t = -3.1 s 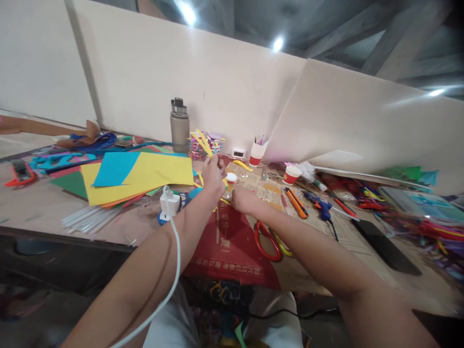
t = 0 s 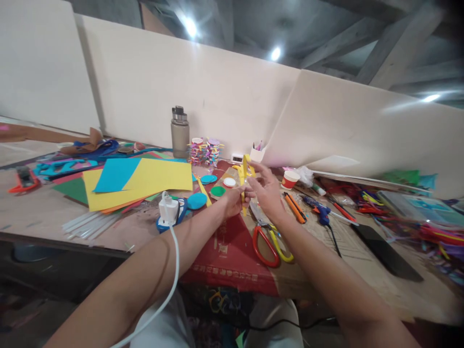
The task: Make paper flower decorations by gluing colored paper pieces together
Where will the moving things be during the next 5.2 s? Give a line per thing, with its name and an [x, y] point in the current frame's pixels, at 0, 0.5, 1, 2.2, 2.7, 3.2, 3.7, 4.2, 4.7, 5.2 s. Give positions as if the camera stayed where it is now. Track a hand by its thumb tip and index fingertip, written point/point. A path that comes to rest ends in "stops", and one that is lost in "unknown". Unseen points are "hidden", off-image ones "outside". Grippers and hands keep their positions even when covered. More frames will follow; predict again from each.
bunch of yellow paper strips: [243, 182] [236, 192] [235, 175] [191, 156] [203, 160] [244, 188] [242, 185] [249, 182] [259, 187] [260, 190]
left hand: [246, 186]/[250, 187] [242, 187]/[244, 188] [234, 173]/[244, 181] [205, 158]/[208, 160] [215, 163]/[214, 162] [247, 190]/[252, 190] [241, 179]/[250, 183] [258, 185]/[255, 191] [262, 183]/[266, 189] [266, 187]/[267, 190]
right hand: [249, 181]/[248, 166] [262, 158]/[264, 138] [243, 199]/[239, 182] unknown

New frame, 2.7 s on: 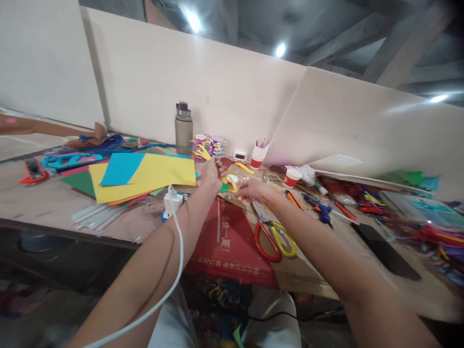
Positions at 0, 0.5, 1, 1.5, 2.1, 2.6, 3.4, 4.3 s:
bunch of yellow paper strips: [207, 156] [247, 184] [245, 181] [252, 179] [262, 183] stops
left hand: [218, 158]/[218, 158] [250, 186]/[254, 186] [244, 176]/[252, 179] [262, 181]/[258, 187] [265, 180]/[269, 186] [268, 184]/[269, 187] stops
right hand: [233, 197]/[240, 195] [269, 170]/[274, 172] [247, 197]/[252, 194] [262, 178]/[259, 187] [271, 175]/[269, 180] [267, 178]/[266, 183] [264, 181]/[264, 179] [268, 178]/[267, 182]

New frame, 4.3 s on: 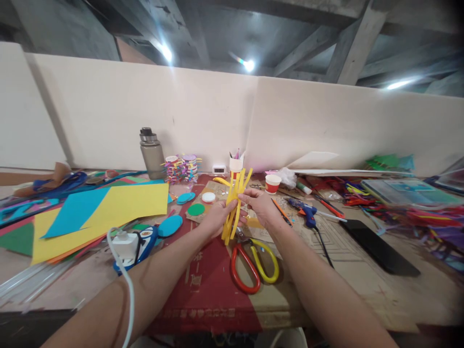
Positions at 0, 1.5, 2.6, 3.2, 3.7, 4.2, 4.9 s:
left hand: [240, 201]/[242, 206] [239, 199]/[241, 210] [237, 197]/[245, 213] [244, 204]/[239, 212] [248, 208]/[241, 212] unknown

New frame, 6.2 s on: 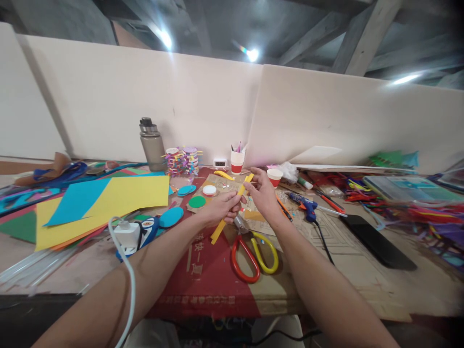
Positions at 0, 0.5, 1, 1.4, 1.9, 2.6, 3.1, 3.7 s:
bunch of yellow paper strips: [231, 207] [227, 213] [227, 209] [232, 204] [233, 201] [221, 207] [222, 206] [222, 197]
left hand: [244, 195]/[243, 203] [244, 194]/[241, 202] [241, 196]/[238, 201] [241, 197]/[240, 203] [241, 193]/[240, 201] [228, 182]/[227, 188] [222, 182]/[225, 186] [220, 182]/[224, 186]
right hand: [245, 184]/[247, 170] [243, 185]/[241, 176] [243, 184]/[243, 181] [248, 180]/[251, 180] [248, 179]/[254, 172] [227, 200]/[223, 199] [231, 209]/[215, 192] [228, 202]/[219, 204]

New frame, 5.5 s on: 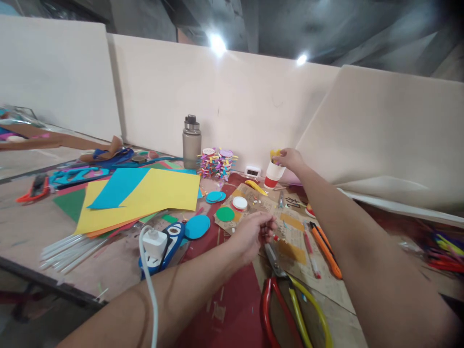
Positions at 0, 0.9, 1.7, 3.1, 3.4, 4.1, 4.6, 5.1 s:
red and pink pen: [311, 254] [318, 252] [301, 155] [284, 163] [284, 163] hidden hidden hidden
thin dark pencil: hidden hidden hidden [293, 191] [301, 162] [284, 156] hidden hidden
left hand: [274, 217]/[273, 221] [271, 212]/[269, 215] [292, 244]/[290, 249] [305, 277]/[300, 274] [305, 279]/[300, 277] [301, 278]/[298, 276] stops

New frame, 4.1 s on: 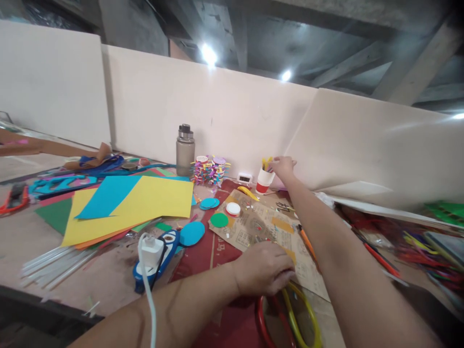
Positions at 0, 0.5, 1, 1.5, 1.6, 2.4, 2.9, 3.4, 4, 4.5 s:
thin pink pencil: hidden hidden [272, 178] [279, 159] [277, 161] hidden hidden hidden hidden hidden
small white round lid: [233, 209] [233, 209] [233, 209] [233, 209] [233, 209] [233, 209] [233, 209] [233, 209] [233, 209] [242, 205]
left hand: [292, 278]/[290, 276] [294, 276]/[289, 274] [294, 275]/[290, 274] [291, 273]/[288, 272] [291, 273]/[288, 272] [289, 260]/[285, 262] [277, 243]/[265, 253] [269, 237]/[259, 246] [235, 206]/[233, 198] [245, 215]/[242, 197]
right hand: [271, 160]/[274, 161] [268, 195]/[269, 192] [270, 183]/[270, 183] [282, 158]/[280, 159] [278, 161]/[276, 162] [298, 198]/[294, 197] [278, 229]/[273, 232] [269, 233]/[265, 236] [266, 243]/[263, 246] [267, 234]/[262, 231]

